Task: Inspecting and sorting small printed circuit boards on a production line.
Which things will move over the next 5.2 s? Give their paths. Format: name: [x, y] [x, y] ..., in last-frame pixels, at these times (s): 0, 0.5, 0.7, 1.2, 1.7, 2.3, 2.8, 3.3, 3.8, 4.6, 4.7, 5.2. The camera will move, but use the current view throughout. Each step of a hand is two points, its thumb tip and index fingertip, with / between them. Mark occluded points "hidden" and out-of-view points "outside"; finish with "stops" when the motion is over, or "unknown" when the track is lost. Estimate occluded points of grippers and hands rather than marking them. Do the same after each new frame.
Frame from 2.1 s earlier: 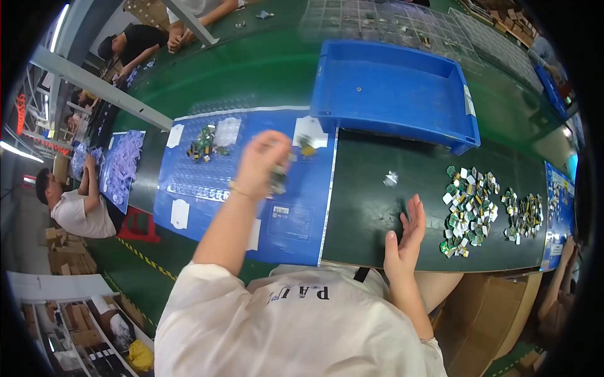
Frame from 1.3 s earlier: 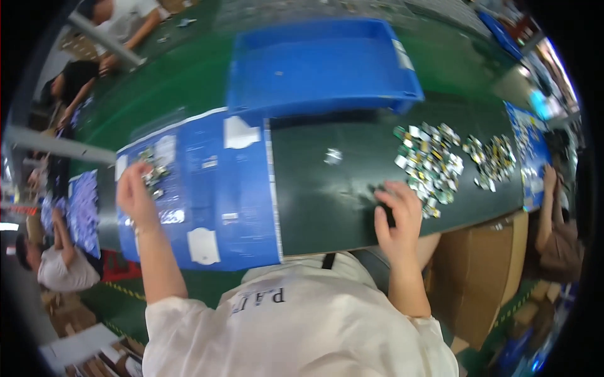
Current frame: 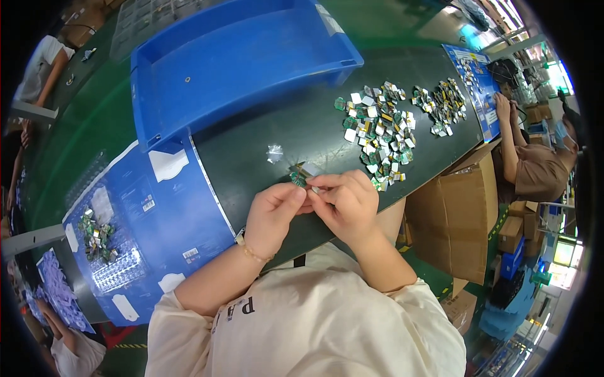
small green circuit board with battery: [304, 177] [303, 181] [300, 181] [308, 180] [310, 184] [317, 190] [313, 185] [314, 183] [303, 177] [302, 187] [297, 200] [320, 192]
left hand: [302, 190]/[312, 192] [306, 199]/[311, 198] [306, 199]/[311, 197] [311, 201]/[318, 194] [310, 198]/[320, 192] [312, 199]/[324, 196] [315, 201]/[324, 191] [314, 202]/[322, 192] [302, 188]/[313, 177] [314, 200]/[319, 186] [314, 199]/[319, 183] [311, 198]/[315, 179]
right hand: [313, 193]/[329, 197] [313, 200]/[322, 194] [312, 208]/[313, 188] [318, 208]/[321, 191] [318, 207]/[322, 191] [326, 199]/[329, 194] [330, 193]/[335, 189] [327, 191]/[335, 191] [343, 42]/[343, 37] [312, 188]/[309, 181] [316, 195]/[313, 189] [334, 200]/[334, 190]

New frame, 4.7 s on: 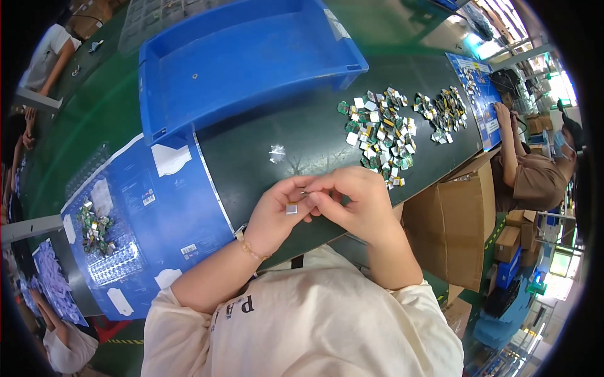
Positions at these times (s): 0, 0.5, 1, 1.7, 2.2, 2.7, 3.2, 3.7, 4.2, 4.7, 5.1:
small green circuit board with battery: [298, 200] [321, 193] [323, 190] [329, 203] [330, 203] [328, 203] [326, 202] [326, 201] [317, 187] [317, 188] [307, 178]
left hand: [315, 199]/[320, 184] [313, 199]/[317, 180] [307, 195]/[312, 182] [315, 205]/[321, 196] [311, 202]/[324, 202] [308, 198]/[322, 197] [308, 195]/[321, 195] [313, 207]/[317, 204] [303, 193]/[313, 192] [309, 202]/[313, 192] [300, 187]/[306, 178]
right hand: [318, 195]/[314, 189] [335, 201]/[335, 191] [337, 199]/[335, 181] [335, 203]/[337, 205] [332, 208]/[333, 204] [329, 207]/[335, 206] [328, 205]/[337, 203] [328, 206]/[339, 202] [324, 198]/[332, 191] [330, 194]/[335, 190] [325, 188]/[333, 185]

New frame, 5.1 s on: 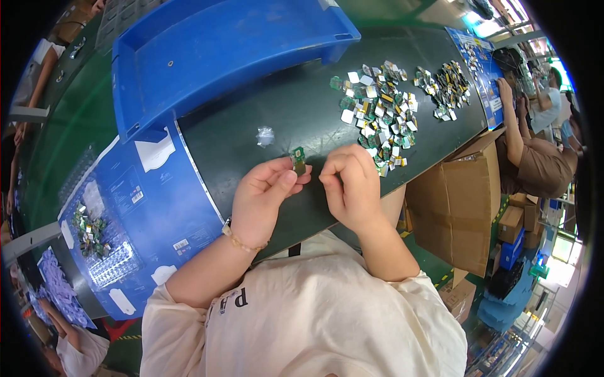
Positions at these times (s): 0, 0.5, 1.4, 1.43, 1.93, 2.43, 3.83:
small green circuit board with battery: [299, 161] [287, 157] [276, 153] [278, 154] [303, 185] hidden [299, 204]
small green circuit board with battery: hidden hidden hidden hidden [350, 118] [351, 119] [281, 166]
left hand: [291, 173]/[298, 161] [284, 172]/[291, 155] [277, 169]/[282, 154] [277, 170]/[282, 155] [292, 188]/[296, 185] [302, 186]/[309, 180] [294, 177]/[299, 170]
right hand: [318, 173]/[326, 169] [308, 174]/[303, 161] [296, 148]/[297, 144] [294, 137]/[295, 134] [288, 130]/[291, 113] [348, 124]/[353, 112] [303, 177]/[303, 164]

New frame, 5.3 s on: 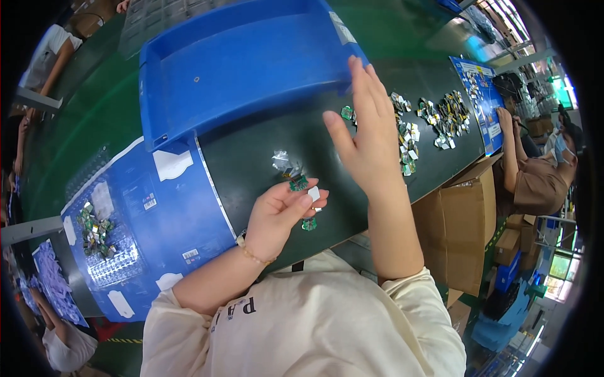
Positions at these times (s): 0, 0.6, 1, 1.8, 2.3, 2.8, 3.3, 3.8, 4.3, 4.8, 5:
small green circuit board with battery: [300, 183] [305, 191] [318, 202] [335, 209] [335, 212] [332, 209] [331, 208] [331, 209] [329, 205] [319, 186] [317, 185]
left hand: [306, 195]/[313, 181] [318, 209]/[324, 199] [319, 208]/[325, 192] [323, 216]/[326, 194] [318, 212]/[327, 209] [315, 207]/[326, 206] [313, 204]/[326, 203] [314, 203]/[327, 203] [316, 208]/[322, 208] [305, 195]/[315, 196] [306, 195]/[315, 189]
right hand: [346, 104]/[352, 70] [313, 189]/[308, 181] [329, 204]/[328, 198] [336, 213]/[339, 209] [333, 218]/[338, 216] [332, 215]/[335, 214] [331, 212]/[337, 211] [330, 213]/[338, 212] [331, 211]/[340, 205] [326, 198]/[331, 193] [325, 197]/[332, 193]

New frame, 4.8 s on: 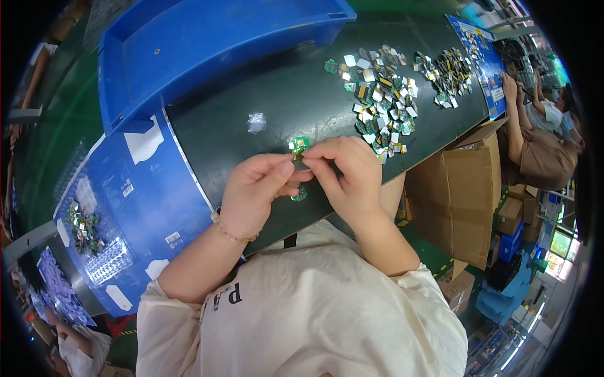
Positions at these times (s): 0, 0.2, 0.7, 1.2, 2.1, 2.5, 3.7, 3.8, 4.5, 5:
small green circuit board with battery: [299, 149] [297, 148] [303, 154] [301, 151] [301, 162] [261, 131] [291, 151] [297, 153] [297, 150] [300, 136]
left hand: [285, 161]/[298, 161] [285, 162]/[297, 153] [293, 170]/[299, 155] [294, 168]/[299, 155] [293, 186]/[306, 170] [258, 151]/[257, 131] [278, 165]/[286, 154] [286, 167]/[286, 152] [265, 158]/[273, 150] [307, 199]/[313, 149]
right hand: [309, 162]/[315, 156] [309, 162]/[316, 157] [316, 159]/[323, 155] [314, 156]/[318, 153] [275, 113]/[273, 102] [288, 154]/[282, 130] [294, 168]/[297, 152] [298, 175]/[301, 160] [323, 177]/[328, 159] [392, 152]/[395, 132]

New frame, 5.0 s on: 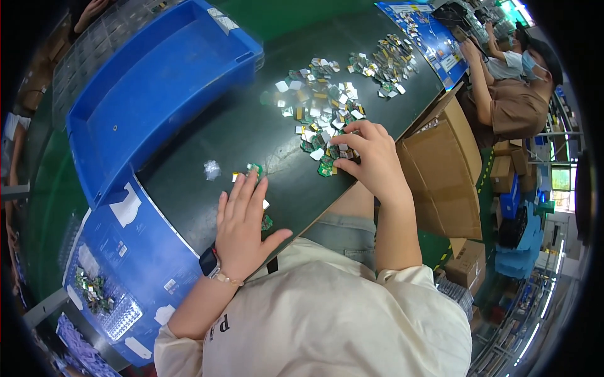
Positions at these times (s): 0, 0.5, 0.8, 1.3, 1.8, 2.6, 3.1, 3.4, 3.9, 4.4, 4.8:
small green circuit board with battery: [252, 172] [267, 194] stops
small green circuit board with battery: [340, 153] [316, 152] [268, 192] [262, 192] [272, 195] [251, 197] [248, 192] [238, 185] [256, 200] [271, 210] [279, 208]
left hand: [275, 226]/[266, 181] [278, 228]/[282, 207] [265, 214]/[257, 189] [238, 197]/[246, 187] [262, 213]/[269, 205] [252, 208]/[253, 205] [252, 209]/[247, 195] [245, 205]/[236, 182] [258, 215]/[260, 194] [269, 220]/[276, 212] [270, 221]/[270, 211]
right hand: [344, 160]/[342, 141] [310, 165]/[312, 146] [255, 202]/[254, 181] [274, 195]/[263, 167] [279, 180]/[272, 162] [262, 199]/[257, 184] [261, 199]/[263, 194] [235, 70]/[233, 65] [268, 190]/[255, 180] [291, 207]/[289, 201] [286, 209]/[284, 204]

